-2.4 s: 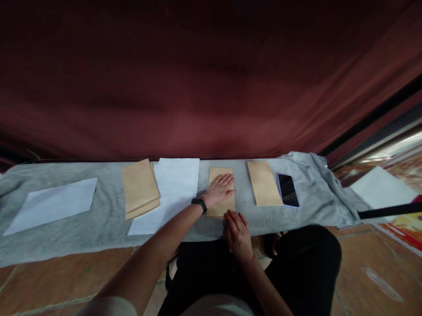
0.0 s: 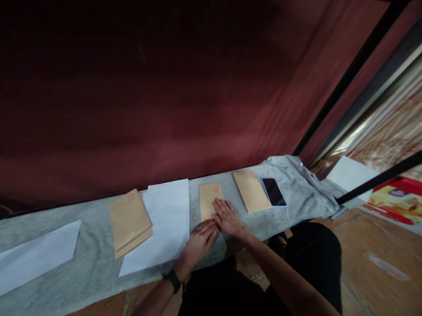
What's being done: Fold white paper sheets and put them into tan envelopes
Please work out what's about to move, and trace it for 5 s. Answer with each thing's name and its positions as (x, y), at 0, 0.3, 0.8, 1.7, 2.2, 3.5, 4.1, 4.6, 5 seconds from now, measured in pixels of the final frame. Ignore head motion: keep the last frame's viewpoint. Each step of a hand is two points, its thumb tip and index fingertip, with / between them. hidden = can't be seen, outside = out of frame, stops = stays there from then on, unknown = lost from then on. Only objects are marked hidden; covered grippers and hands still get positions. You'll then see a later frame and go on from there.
left hand: (215, 233)/(219, 226) (211, 212)/(214, 203) (222, 200)/(223, 191) (220, 223)/(223, 210) (217, 237)/(221, 225) (216, 238)/(221, 229) (216, 237)/(221, 226) (216, 237)/(220, 226) (219, 242)/(221, 229)
right hand: (215, 216)/(213, 203) (217, 227)/(214, 213) (219, 234)/(215, 219) (225, 234)/(219, 226) (226, 225)/(220, 219) (202, 215)/(197, 207) (214, 207)/(213, 196) (219, 229)/(216, 215) (224, 240)/(219, 225)

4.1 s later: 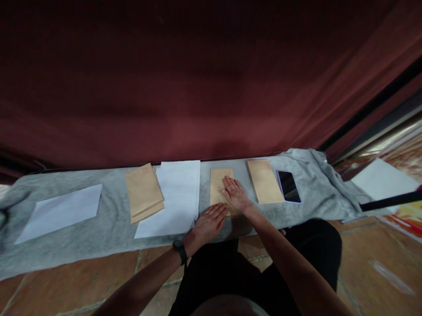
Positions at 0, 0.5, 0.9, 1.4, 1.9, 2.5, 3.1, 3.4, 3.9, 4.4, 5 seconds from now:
tan envelope: (223, 190) (223, 190) (223, 192) (222, 192) (223, 190) (223, 190) (224, 192) (224, 192) (223, 191) (224, 191) (239, 187)
left hand: (223, 221)/(229, 211) (223, 221)/(228, 210) (225, 225)/(229, 214) (227, 223)/(229, 214) (233, 195)/(235, 186) (228, 201)/(233, 193) (223, 211)/(229, 202) (227, 207)/(232, 198) (228, 196)/(230, 185) (217, 208)/(213, 194) (233, 207)/(227, 198)
right hand: (224, 191)/(223, 180) (227, 213)/(224, 200) (230, 224)/(227, 210) (233, 226)/(227, 213) (234, 223)/(228, 214) (233, 216)/(229, 214) (226, 225)/(223, 213) (226, 227)/(224, 213) (226, 226)/(223, 213) (224, 221)/(224, 210) (238, 205)/(237, 211)

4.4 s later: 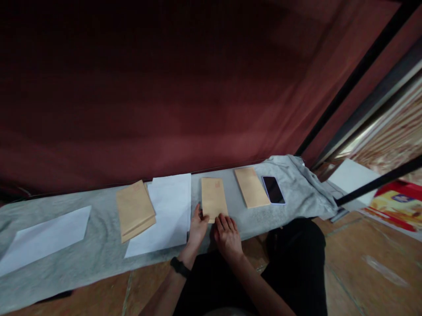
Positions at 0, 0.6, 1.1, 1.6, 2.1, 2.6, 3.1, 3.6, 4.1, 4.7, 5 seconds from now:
tan envelope: (214, 199) (227, 194) stops
left hand: (208, 217)/(204, 204) (223, 213)/(218, 206) (222, 215)/(219, 210) (227, 209)/(229, 203) (233, 193)/(234, 183) (233, 202)/(235, 192) (233, 218)/(239, 206) (233, 240)/(236, 224) unknown
right hand: (216, 229)/(215, 218) (226, 211)/(226, 217) (229, 220)/(225, 220) (227, 229)/(224, 217) (231, 228)/(225, 217) (234, 229)/(226, 218) (237, 225)/(235, 211) (223, 207)/(222, 197) (224, 202)/(227, 191) (233, 233)/(230, 217) (234, 235)/(230, 218)

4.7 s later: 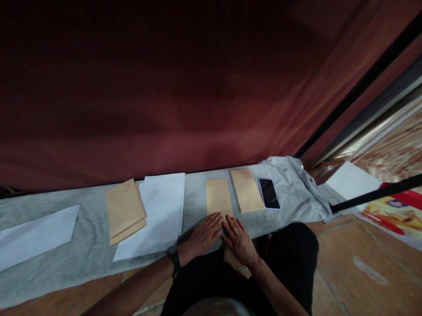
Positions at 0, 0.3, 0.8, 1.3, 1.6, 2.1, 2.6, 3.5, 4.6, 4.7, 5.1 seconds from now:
tan envelope: (218, 200) (219, 200) (218, 200) (219, 200) (219, 202) (219, 202) (218, 203) (217, 203) (217, 203) (217, 202) (229, 200)
left hand: (220, 234)/(225, 220) (227, 211)/(229, 199) (226, 212)/(227, 199) (220, 242)/(226, 225) (221, 245)/(224, 226) (220, 247)/(221, 227) (222, 244)/(221, 228) (227, 243)/(227, 220) unknown
right hand: (225, 239)/(222, 223) (226, 240)/(223, 224) (227, 242)/(224, 225) (225, 240)/(225, 224) (226, 237)/(229, 222) (220, 236)/(223, 220) (224, 237)/(225, 222) (234, 232)/(229, 220) (234, 222)/(235, 216) (235, 225)/(234, 222) (236, 221)/(235, 228)

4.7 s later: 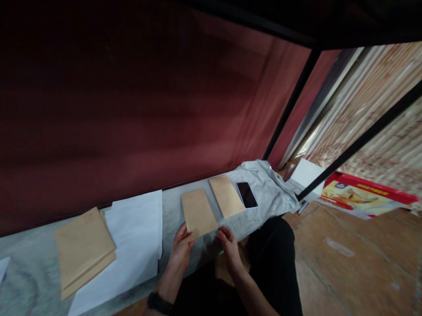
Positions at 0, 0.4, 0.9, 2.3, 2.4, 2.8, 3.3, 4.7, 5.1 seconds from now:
tan envelope: (198, 212) (210, 207) (227, 195) stops
white paper sheet: (129, 248) (129, 248) (129, 248) (129, 248) (129, 248) (129, 245) (135, 249) (190, 220) (191, 218)
left hand: (197, 233)/(191, 222) (208, 231)/(205, 222) (199, 236)/(199, 231) (199, 240)/(203, 235) (197, 241)/(201, 236) (168, 255)/(156, 244) (158, 263)/(160, 252) (182, 259)/(181, 243) (185, 256)/(184, 242)
right hand: (219, 231)/(218, 229) (219, 226)/(219, 235) (232, 207)/(237, 214) (232, 209)/(232, 216) (232, 209)/(232, 216) (230, 213)/(230, 220) (229, 219)/(229, 224) (215, 219)/(214, 223) (216, 222)/(215, 218)

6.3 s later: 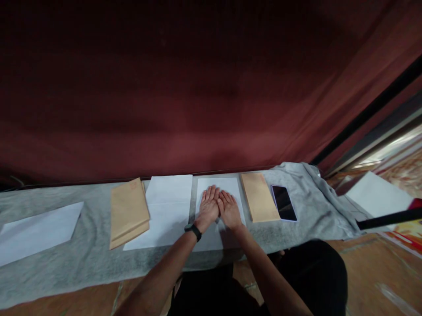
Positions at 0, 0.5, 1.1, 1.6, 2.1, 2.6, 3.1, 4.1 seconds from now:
left hand: (217, 201)/(218, 190) (212, 189)/(206, 180) (213, 196)/(211, 186) (217, 229)/(211, 213) (213, 241)/(208, 223) (211, 243)/(207, 225) (228, 246)/(225, 225) (227, 263)/(223, 233)
right hand: (219, 201)/(218, 193) (222, 188)/(228, 179) (218, 215)/(220, 202) (226, 223)/(230, 209) (240, 240)/(244, 224) (221, 236)/(223, 221) (228, 238)/(229, 221) (227, 234)/(230, 218)

